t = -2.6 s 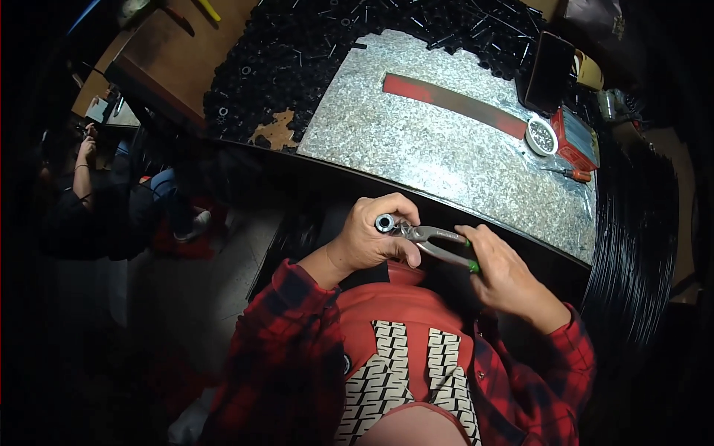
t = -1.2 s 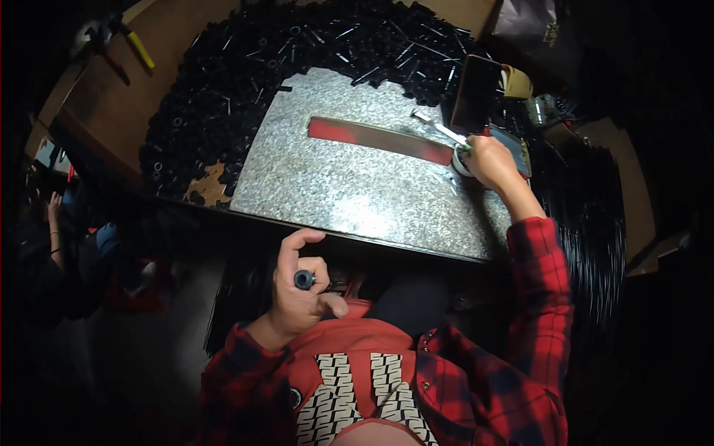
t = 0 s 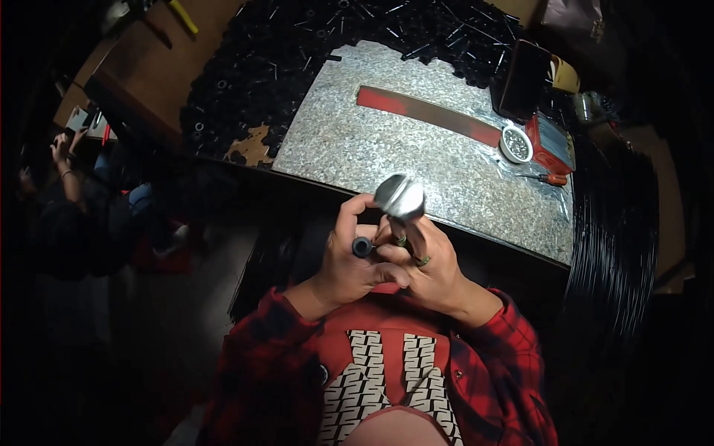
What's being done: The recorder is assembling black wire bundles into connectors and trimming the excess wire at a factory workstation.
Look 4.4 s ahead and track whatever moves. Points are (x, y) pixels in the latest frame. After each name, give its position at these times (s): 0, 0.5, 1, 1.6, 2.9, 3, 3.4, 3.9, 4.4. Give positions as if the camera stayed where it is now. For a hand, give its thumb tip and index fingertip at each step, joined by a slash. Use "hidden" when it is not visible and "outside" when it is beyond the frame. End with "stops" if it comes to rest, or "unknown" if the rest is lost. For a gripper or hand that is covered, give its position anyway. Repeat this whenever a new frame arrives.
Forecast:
green-handled pincers: (407, 223) (415, 233) (422, 230) (472, 213) (390, 197) (398, 215) (424, 236) (435, 236) (431, 240)
black wire bundle with round connector: (361, 246) (364, 250) (362, 250) (372, 250) (323, 233) (317, 229) (336, 228) (341, 228) (342, 229)
left hand: (411, 285)/(377, 198) (413, 291)/(382, 204) (407, 290)/(377, 203) (416, 284)/(381, 202) (365, 273)/(339, 185) (359, 267)/(331, 183) (392, 255)/(355, 187) stops
right hand: (382, 254)/(381, 237) (379, 265)/(380, 243) (377, 262)/(380, 245) (385, 253)/(390, 242) (382, 256)/(389, 228) (412, 259)/(405, 218) (458, 244)/(430, 210) (461, 234)/(436, 202) (461, 247)/(431, 210)

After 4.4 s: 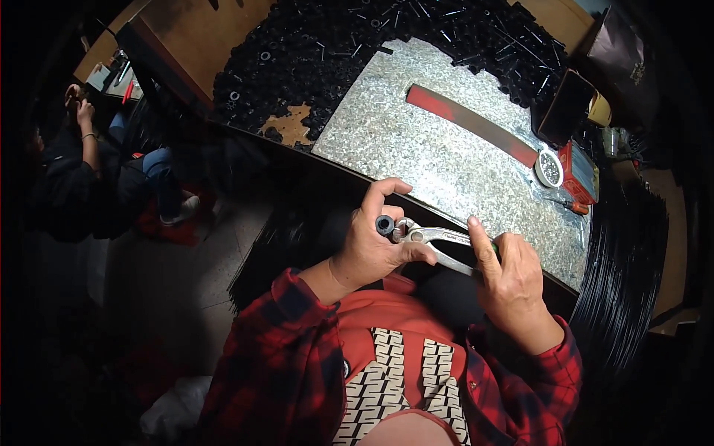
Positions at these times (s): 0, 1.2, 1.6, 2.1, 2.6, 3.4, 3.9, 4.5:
green-handled pincers: (455, 248) (453, 253) (456, 249) (472, 265) (461, 258) (533, 216) (555, 225) (555, 225)
black wire bundle with round connector: (385, 225) (381, 226) (368, 220) (372, 234) (359, 221) (176, 152) hidden hidden
left hand: (436, 260)/(406, 188) (436, 264)/(408, 195) (421, 260)/(402, 191) (420, 280)/(408, 197) (408, 238)/(393, 189) (147, 159)/(194, 116) unknown
right hand: (491, 260)/(474, 220) (488, 267)/(471, 222) (474, 267)/(461, 221) (484, 281)/(467, 242) (464, 279)/(452, 230) (496, 233)/(518, 199) (609, 268)/(612, 265) (602, 271)/(609, 272)

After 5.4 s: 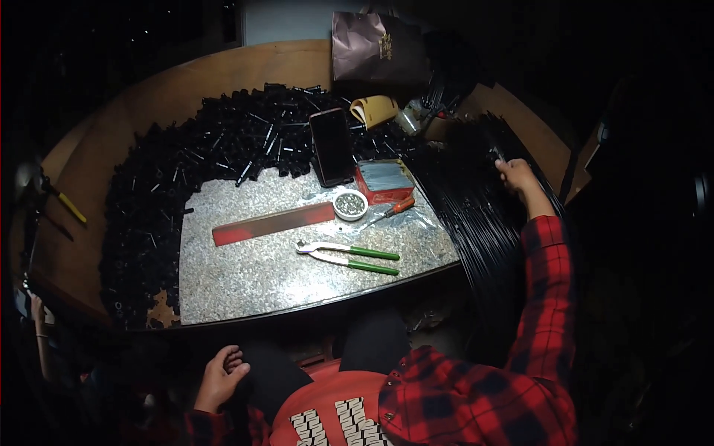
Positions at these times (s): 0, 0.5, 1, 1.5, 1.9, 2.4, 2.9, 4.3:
bundle of long black wire ribs: (508, 173) (438, 119) (488, 109) (347, 155) (239, 269) (240, 270) (255, 275) (284, 287)
left hand: (245, 367)/(237, 348) (266, 363)/(256, 334) (257, 364)/(248, 336) (276, 299)/(213, 240) (236, 247)/(205, 214) (222, 257)/(222, 230) (209, 222)/(211, 210) (308, 326)/(307, 283)
right hand: (496, 162)/(502, 174) (441, 104)/(440, 126) (487, 93)/(481, 111) (351, 147)/(356, 178) (254, 285)/(270, 295) (255, 303)/(245, 287) (307, 336)/(298, 328) (308, 331)/(303, 317)

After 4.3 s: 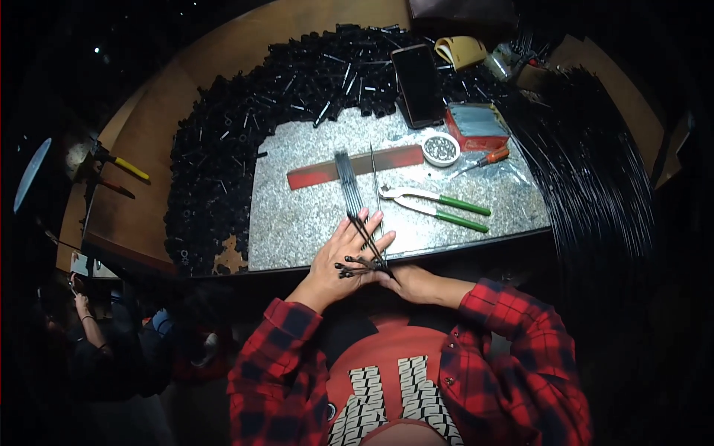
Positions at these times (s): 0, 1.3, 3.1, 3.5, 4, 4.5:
bundle of long black wire ribs: (364, 234) (359, 224) (356, 217) stops
left hand: (384, 279)/(389, 233) (379, 275)/(369, 224) (381, 275)/(366, 216) stops
right hand: (383, 282)/(380, 267) (490, 125)/(491, 127) (379, 150)/(370, 145) (385, 146)/(386, 146) (379, 144)/(378, 147) (370, 147)/(375, 148)

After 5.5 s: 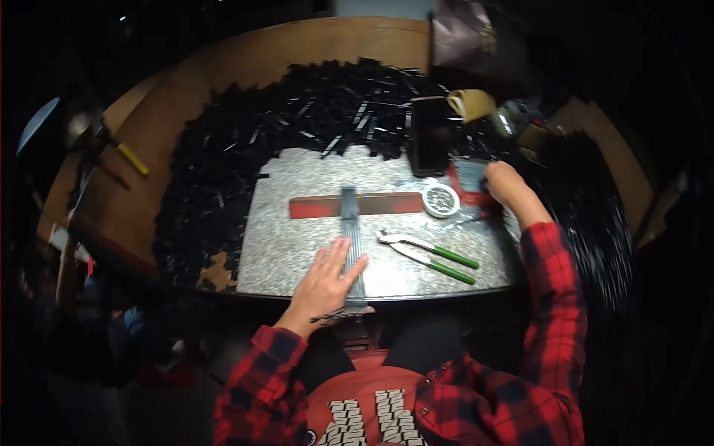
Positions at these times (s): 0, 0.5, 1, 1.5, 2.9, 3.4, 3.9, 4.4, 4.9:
bundle of long black wire ribs: (354, 254) (357, 251) (353, 252) (353, 251) (354, 251) (353, 250) (355, 251) (354, 252) (350, 286)
short silver tie wire: hidden (437, 161) (367, 189) (364, 189) (359, 186) (355, 186) (349, 184) hidden hidden
left hand: (374, 306)/(367, 255) (374, 308)/(368, 255) (372, 309)/(362, 255) (371, 310)/(364, 256) (372, 310)/(365, 255) (372, 310)/(364, 254) (374, 309)/(364, 256) (374, 308)/(363, 255) (377, 334)/(382, 252)
right hand: (494, 179)/(491, 178) (458, 175)/(450, 168) (389, 189)/(380, 183) (384, 189)/(377, 183) (377, 187)/(374, 184) (372, 187)/(368, 183) (378, 188)/(360, 178) (493, 184)/(492, 181) (495, 176)/(500, 173)

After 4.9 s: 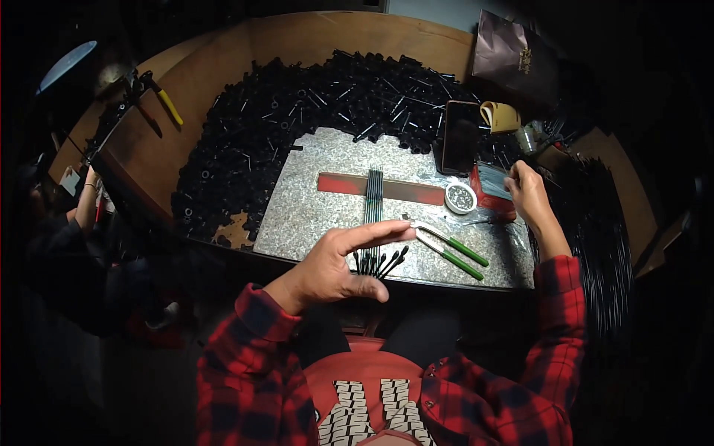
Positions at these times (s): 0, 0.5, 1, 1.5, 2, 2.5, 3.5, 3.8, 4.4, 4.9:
bundle of long black wire ribs: (370, 251) (373, 256) (375, 256) (376, 257) (372, 257) (369, 255) (438, 251) (404, 238) (356, 256) (436, 220)
short silver tie wire: hidden hidden hidden hidden hidden hidden hidden hidden (430, 271) (528, 164)
short silver tie wire: hidden hidden hidden hidden hidden hidden hidden hidden (421, 270) (518, 164)
short silver tie wire: (502, 175) (416, 237) (412, 242) (425, 251) (421, 255) (406, 250) hidden hidden hidden hidden
left hand: (390, 300)/(404, 224) (396, 253)/(409, 238) (394, 257)/(405, 240) (407, 265)/(415, 249) (406, 292)/(416, 254) (402, 287)/(408, 247) (390, 275)/(390, 241) (421, 251)/(417, 243) (306, 237)/(320, 236) (338, 299)/(346, 294)
right hand: (507, 181)/(512, 179) (457, 248)/(435, 232) (457, 251)/(434, 237) (468, 254)/(452, 236) (456, 262)/(435, 244) (445, 264)/(418, 244) (484, 151)/(466, 114) (523, 128)/(505, 97) (386, 259)/(360, 262) (487, 167)/(461, 182)

